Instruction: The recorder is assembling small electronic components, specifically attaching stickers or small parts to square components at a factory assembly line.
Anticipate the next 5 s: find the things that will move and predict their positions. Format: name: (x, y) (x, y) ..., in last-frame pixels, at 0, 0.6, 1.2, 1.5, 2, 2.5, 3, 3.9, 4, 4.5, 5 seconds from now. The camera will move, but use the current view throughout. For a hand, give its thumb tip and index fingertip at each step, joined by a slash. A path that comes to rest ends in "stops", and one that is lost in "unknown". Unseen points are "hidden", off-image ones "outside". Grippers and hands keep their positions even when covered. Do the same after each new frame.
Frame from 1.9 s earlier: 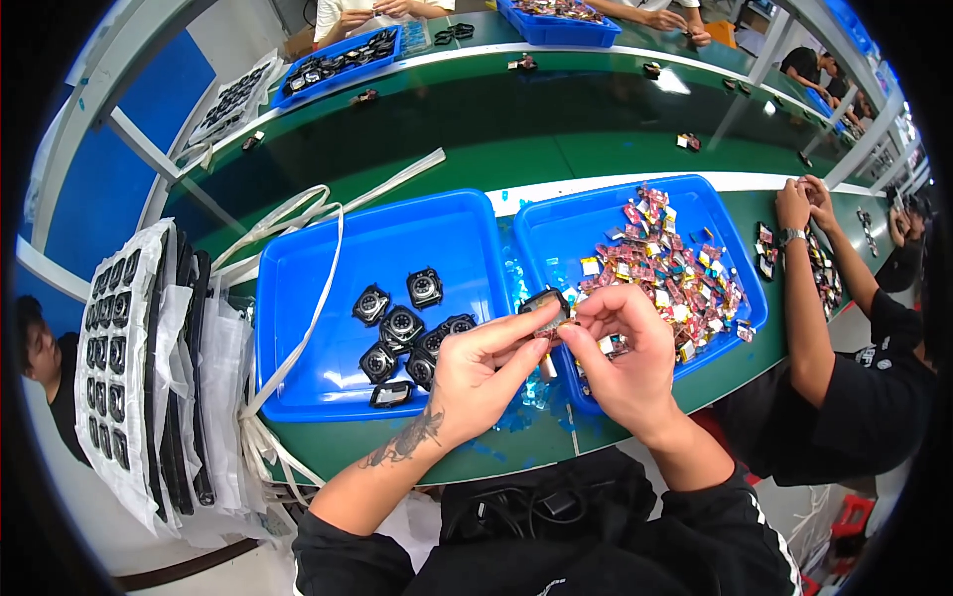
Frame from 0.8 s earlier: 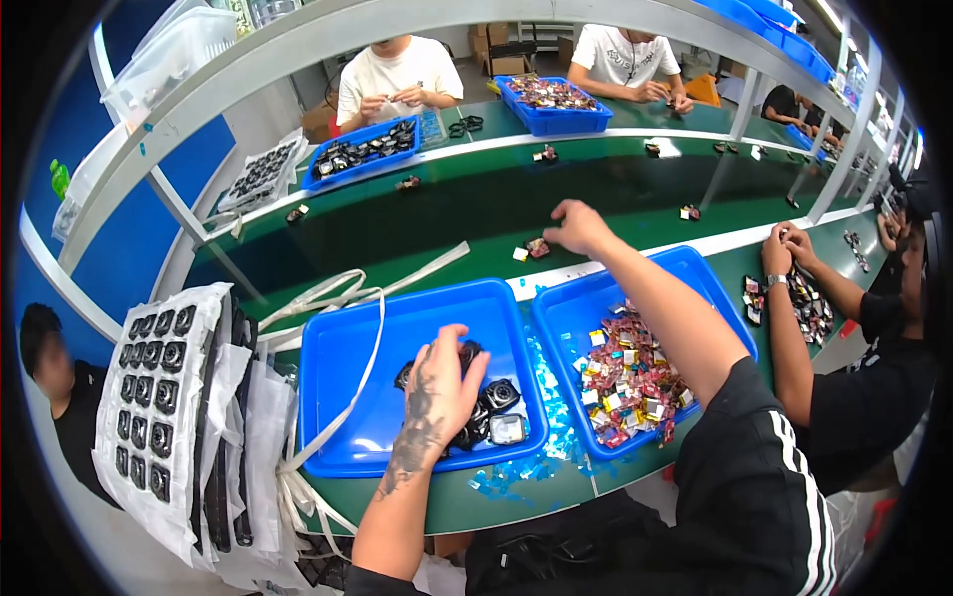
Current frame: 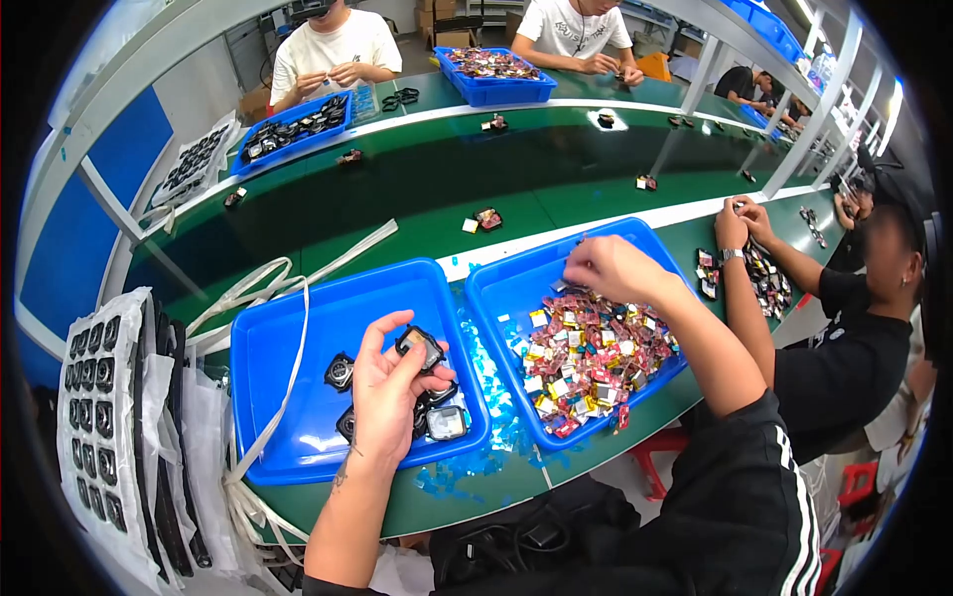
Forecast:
black square casing: (418, 349) (418, 339) (480, 376) (482, 375) (468, 367) (457, 362) (465, 362) (465, 373) (476, 387) (477, 350) (483, 354)
red circuit board with battery: hidden (604, 277) (520, 414) (518, 415) (508, 406) (491, 404) (489, 400) (474, 415) (482, 423) (501, 371) (500, 377)
left hand: (422, 342)/(412, 316) (439, 355)/(455, 344) (517, 418)/(516, 401) (512, 411)/(515, 400) (502, 392)/(502, 384) (489, 390)/(502, 388) (482, 387)/(491, 393) (461, 389)/(470, 393) (465, 396)/(477, 396) (474, 366)/(469, 321) (476, 375)/(469, 333)
right hand: (571, 287)/(577, 279) (612, 269)/(615, 267) (525, 399)/(527, 390) (517, 383)/(525, 378) (511, 380)/(519, 373) (498, 375)/(481, 360) (506, 354)/(505, 343) (484, 382)/(458, 355) (487, 392)/(463, 369) (530, 382)/(524, 365) (514, 369)/(507, 355)

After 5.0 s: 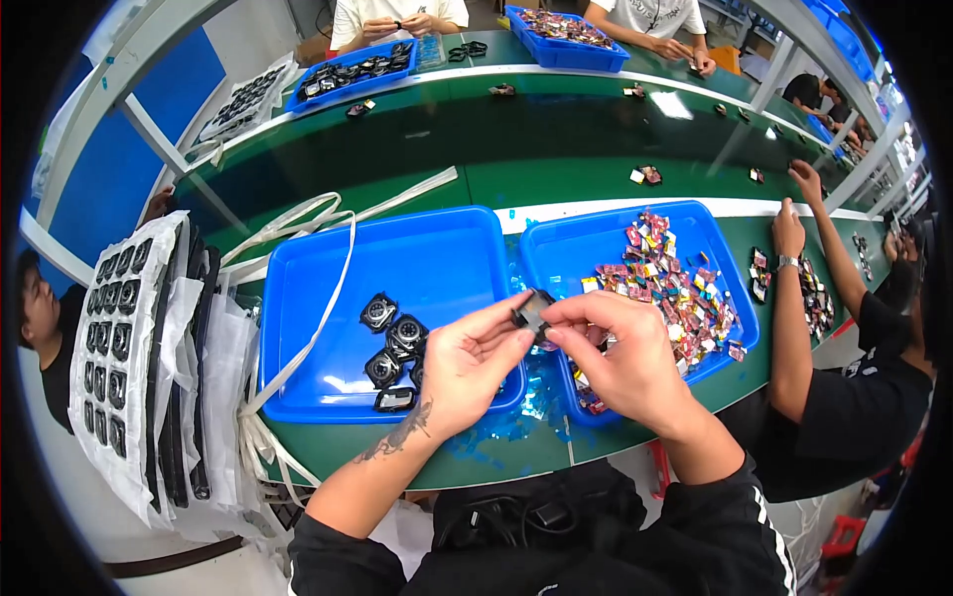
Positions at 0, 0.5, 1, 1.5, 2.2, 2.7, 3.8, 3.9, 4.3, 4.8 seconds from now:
black square casing: (535, 311) (538, 316) (545, 319) (554, 330) (546, 330) (548, 324) (524, 328) (526, 310) (529, 182) (578, 174)
red circuit board with battery: (546, 340) (540, 362) (548, 347) (548, 361) (561, 358) (557, 344) (522, 355) (527, 339) (520, 183) (572, 175)
black square casing: (378, 313) (378, 313) (378, 313) (378, 313) (378, 313) (378, 313) (378, 313) (378, 313) (383, 313) (485, 288)
left hand: (522, 334)/(520, 289) (534, 346)/(539, 301) (538, 352)/(544, 306) (538, 359)/(548, 312) (542, 362)/(555, 338) (550, 359)/(560, 328) (533, 344)/(519, 286) (521, 327)/(504, 268) (393, 320)/(374, 302) (481, 322)/(488, 304)
right hand: (562, 332)/(558, 317) (555, 342)/(554, 327) (557, 339)/(557, 328) (557, 340)/(585, 330) (580, 346)/(577, 344) (567, 346)/(582, 335) (544, 344)/(556, 304) (549, 320)/(555, 277) (531, 192)/(543, 172) (484, 283)/(480, 306)

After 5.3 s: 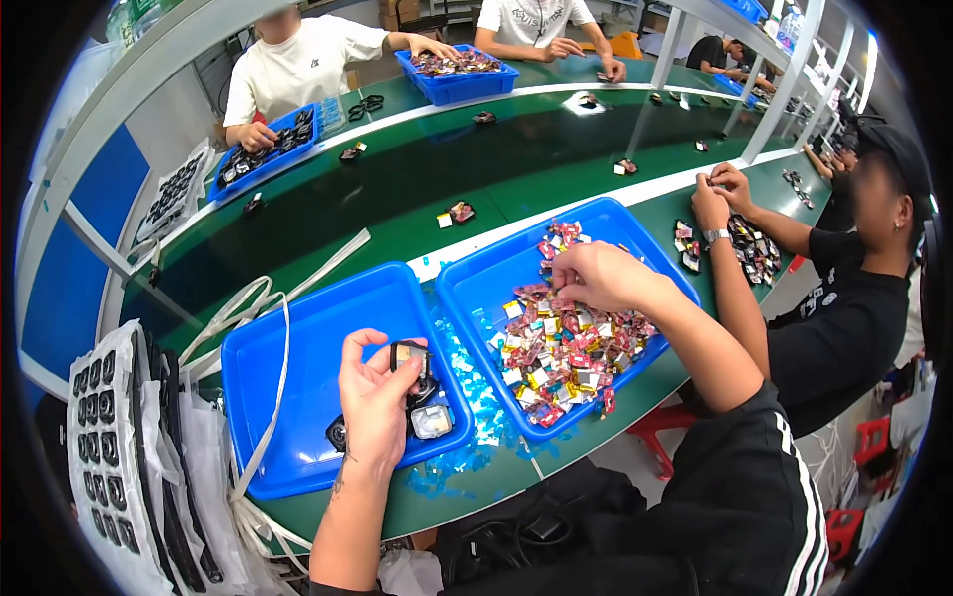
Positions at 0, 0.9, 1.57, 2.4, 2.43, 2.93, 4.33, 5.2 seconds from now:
black square casing: (410, 361) (435, 371) (422, 371) (426, 387) (428, 389) (389, 361) (461, 350) (443, 343)
red circuit board with battery: (557, 292) (488, 374) (455, 344) (440, 386) (442, 388) (385, 384) (471, 375) (466, 374)
left hand: (417, 358)/(391, 333) (483, 389)/(480, 373) (452, 369)/(453, 365) (423, 384)/(422, 387) (425, 387)/(425, 389) (392, 368)/(369, 333) (463, 382)/(455, 334) (441, 370)/(431, 328)
right hand: (567, 298)/(572, 287) (493, 364)/(497, 355) (519, 371)/(504, 359) (457, 383)/(451, 370) (456, 391)/(446, 376) (494, 368)/(487, 352) (473, 366)/(471, 357) (488, 378)/(492, 354)

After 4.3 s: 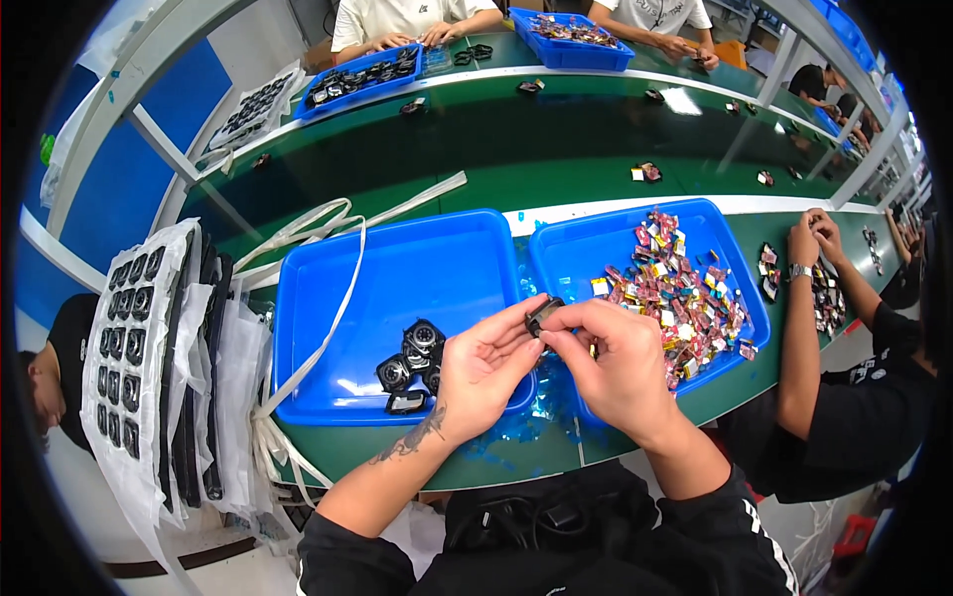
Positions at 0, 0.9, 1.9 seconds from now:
left hand: (538, 348)/(540, 297) (521, 331)/(520, 284) (547, 357)/(557, 318)
right hand: (554, 334)/(555, 323) (566, 350)/(577, 326) (567, 345)/(589, 328)

